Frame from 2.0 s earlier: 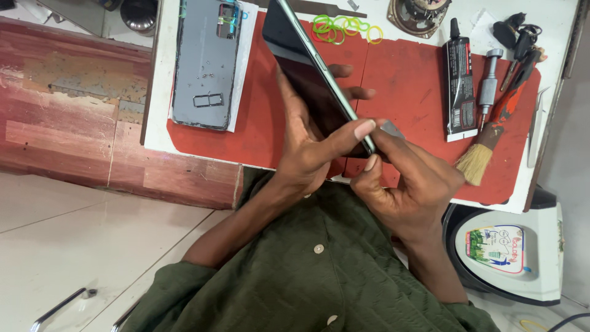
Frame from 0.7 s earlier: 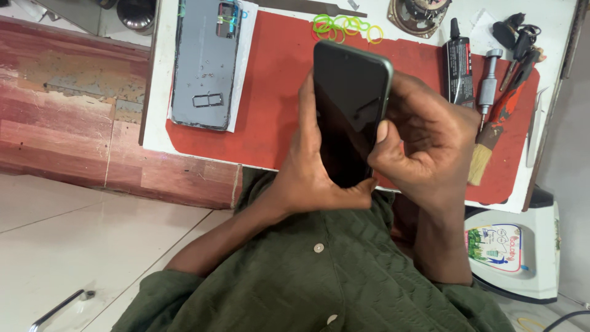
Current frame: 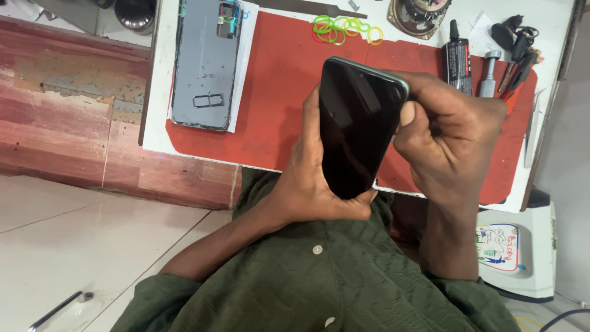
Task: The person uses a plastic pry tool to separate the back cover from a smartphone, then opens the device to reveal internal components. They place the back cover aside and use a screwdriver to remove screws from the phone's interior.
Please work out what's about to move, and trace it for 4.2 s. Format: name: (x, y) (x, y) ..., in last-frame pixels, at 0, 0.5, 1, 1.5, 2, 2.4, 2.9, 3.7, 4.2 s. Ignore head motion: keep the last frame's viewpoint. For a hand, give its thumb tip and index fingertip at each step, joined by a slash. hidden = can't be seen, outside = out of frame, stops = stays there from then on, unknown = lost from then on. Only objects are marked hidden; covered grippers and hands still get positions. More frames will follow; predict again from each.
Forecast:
smartphone with black screen: (360, 124) (314, 88) (316, 87) (307, 88) (305, 90) (321, 102) (331, 100) (334, 102) (323, 116)
small flat gray pry tool: (391, 129) (391, 129) (391, 129) (393, 116) (395, 101) (397, 88) (382, 98) (381, 102) (376, 105)
left hand: (370, 194)/(322, 79) (351, 136)/(307, 37) (350, 141)/(307, 46) (345, 153)/(287, 40) (334, 159)/(275, 37) (342, 170)/(283, 51) (353, 166)/(284, 51) (355, 163)/(289, 53) (360, 158)/(274, 76)
right hand: (400, 98)/(391, 80) (365, 173)/(365, 129) (362, 153)/(363, 120) (354, 165)/(363, 127) (385, 135)/(397, 128) (409, 93)/(414, 78) (393, 93)/(399, 82) (387, 96)/(399, 96) (379, 108)/(396, 103)

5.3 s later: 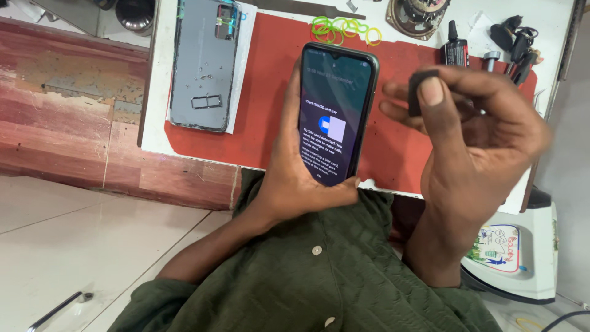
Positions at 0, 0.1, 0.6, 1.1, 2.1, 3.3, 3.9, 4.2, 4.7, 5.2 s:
smartphone with black screen: (336, 113) (335, 113) (334, 108) (331, 107) (335, 113) (340, 109) (339, 104) (343, 93) (347, 95) (345, 98)
small flat gray pry tool: (420, 91) (410, 84) (400, 92) (395, 98) (404, 107) (417, 112) (408, 106) (403, 95) (399, 91) (404, 78)
left hand: (358, 183)/(298, 65) (353, 183)/(296, 64) (339, 171)/(285, 48) (337, 158)/(283, 54) (342, 161)/(285, 60) (336, 160)/(297, 57) (333, 153)/(302, 51) (341, 144)/(305, 35) (346, 149)/(303, 53) (345, 145)/(299, 62)
right hand: (431, 81)/(432, 74) (425, 76)/(427, 67) (413, 83)/(421, 75) (400, 98)/(413, 102) (410, 99)/(422, 102) (424, 105)/(436, 101) (416, 101)/(422, 98) (413, 87)/(417, 87) (413, 89)/(417, 92) (404, 84)/(411, 91)

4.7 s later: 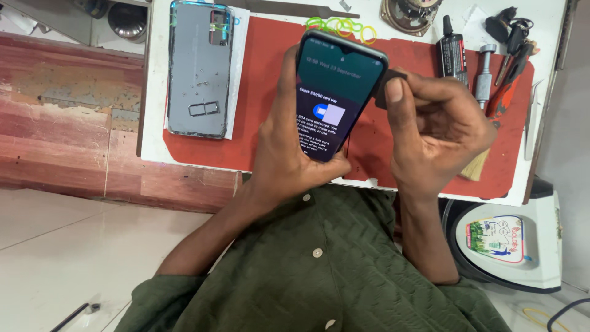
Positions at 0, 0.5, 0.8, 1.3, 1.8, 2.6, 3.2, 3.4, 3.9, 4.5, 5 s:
smartphone with black screen: (336, 94) (334, 97) (336, 97) (331, 98) (325, 101) (334, 116) (340, 111) (337, 110) (341, 112) (349, 109) (336, 107)
small flat gray pry tool: (388, 88) (391, 75) (388, 68) (387, 84) (388, 90) (403, 111) (412, 105) (411, 110) (411, 105) (428, 92) (408, 114)
left hand: (338, 148)/(289, 54) (337, 144)/(284, 63) (345, 145)/(288, 65) (333, 151)/(281, 60) (331, 165)/(288, 43) (334, 175)/(308, 59) (320, 160)/(316, 57) (321, 161)/(315, 50) (318, 160)/(317, 67) (320, 163)/(326, 57) (322, 160)/(311, 60)
right hand: (401, 85)/(406, 87) (391, 81)/(398, 87) (383, 72)/(390, 77) (396, 72)/(404, 70) (398, 79)/(402, 76) (414, 101)/(419, 94) (425, 100)/(430, 93) (420, 98)/(419, 95) (416, 100)/(428, 90) (436, 91)/(436, 79) (420, 107)/(418, 96)

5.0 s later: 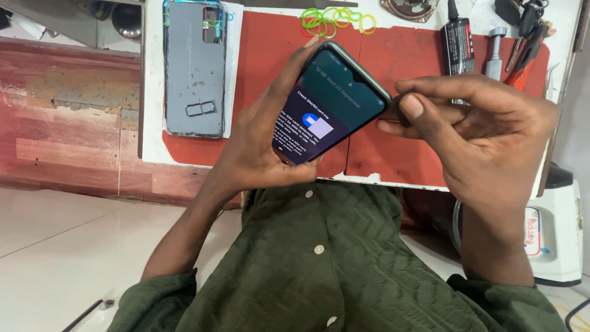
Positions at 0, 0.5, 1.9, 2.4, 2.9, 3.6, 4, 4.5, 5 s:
smartphone with black screen: (328, 103) (332, 113) (332, 105) (325, 99) (334, 104) (342, 114) (345, 118) (335, 123) (335, 110)
pale green phone back cover: hidden hidden hidden hidden hidden hidden hidden (378, 108) (365, 110)
small flat gray pry tool: (402, 108) (403, 113) (395, 83) (406, 83) (401, 88) hidden hidden hidden hidden
left hand: (317, 158)/(298, 56) (318, 164)/(300, 68) (315, 156)/(305, 50) (332, 176)/(295, 46) (351, 179)/(304, 54) (360, 187)/(309, 62) (351, 186)/(303, 65) (347, 191)/(304, 66) (353, 175)/(320, 58)
right hand: (414, 100)/(412, 89) (415, 107)/(420, 96) (404, 83)/(415, 73) (421, 77)/(422, 59) (415, 83)/(423, 70) (385, 119)/(374, 87) (379, 126)/(384, 68) (385, 123)/(387, 76) (371, 110)/(378, 55)

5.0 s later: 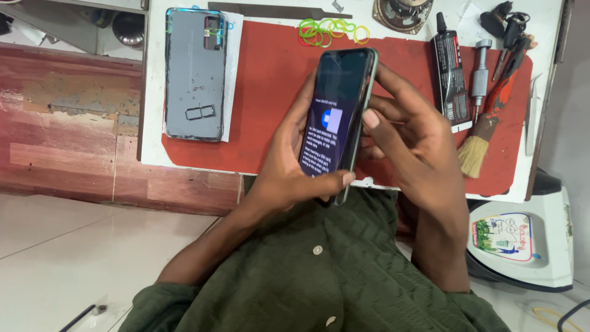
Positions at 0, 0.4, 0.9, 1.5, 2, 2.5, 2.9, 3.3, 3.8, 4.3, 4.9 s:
smartphone with black screen: (335, 115) (330, 109) (317, 117) (322, 118) (312, 117) (284, 113) (207, 103) (206, 104) (191, 99) (188, 97) (220, 103)
pale green phone back cover: (363, 115) (359, 118) (359, 115) (363, 117) (361, 118) (360, 103) (319, 93) (265, 98) (275, 102) stops
SIM tray with red and white card: hidden hidden hidden hidden hidden hidden hidden hidden (321, 121) (324, 122) (304, 121)
left hand: (352, 177)/(320, 67) (339, 163)/(323, 71) (319, 169)/(323, 80) (327, 176)/(318, 91) (305, 174)/(314, 106) (262, 132)/(296, 106) (185, 130)/(223, 35) (186, 126)/(232, 50) (185, 123)/(221, 53) (178, 118)/(211, 50) (211, 114)/(257, 81)
right hand: (369, 116)/(375, 64) (370, 112)/(372, 63) (334, 126)/(350, 87) (340, 116)/(346, 102) (361, 105)/(365, 89) (382, 93)/(394, 54) (352, 82)/(354, 44) (304, 100)/(294, 57) (347, 109)/(355, 87) (332, 120)/(339, 111) (304, 117)/(305, 101)

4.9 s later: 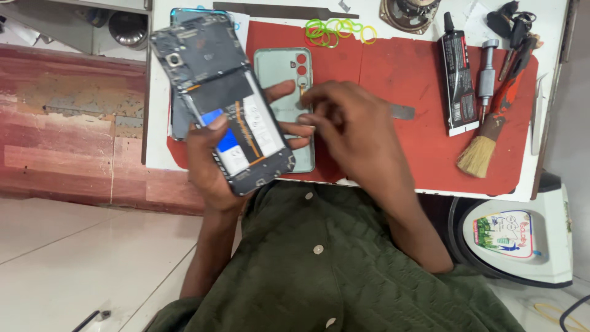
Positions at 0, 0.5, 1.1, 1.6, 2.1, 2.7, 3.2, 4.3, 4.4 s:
smartphone with black screen: (224, 103) (363, 95) (358, 91) stops
gray precision screwdriver: (487, 79) (483, 74) (464, 99) (412, 119) (393, 134) (389, 138) (386, 135) (388, 128) (385, 133)
SIM tray with red and white card: (311, 121) (289, 119) stops
left hand: (215, 115)/(261, 80) (369, 99)/(339, 44) (364, 98)/(336, 31) (361, 141)/(362, 78) (323, 159)/(333, 100) (309, 136)/(324, 83) (381, 146)/(404, 116) (375, 135)/(394, 117) (375, 136)/(392, 115)
right hand: (308, 116)/(310, 100) (484, 83)/(493, 75) (453, 109)/(483, 91) (409, 124)/(433, 93) (371, 134)/(402, 113) (380, 156)/(383, 138) (406, 173)/(387, 119) (415, 175)/(391, 112) (410, 178)/(388, 114)

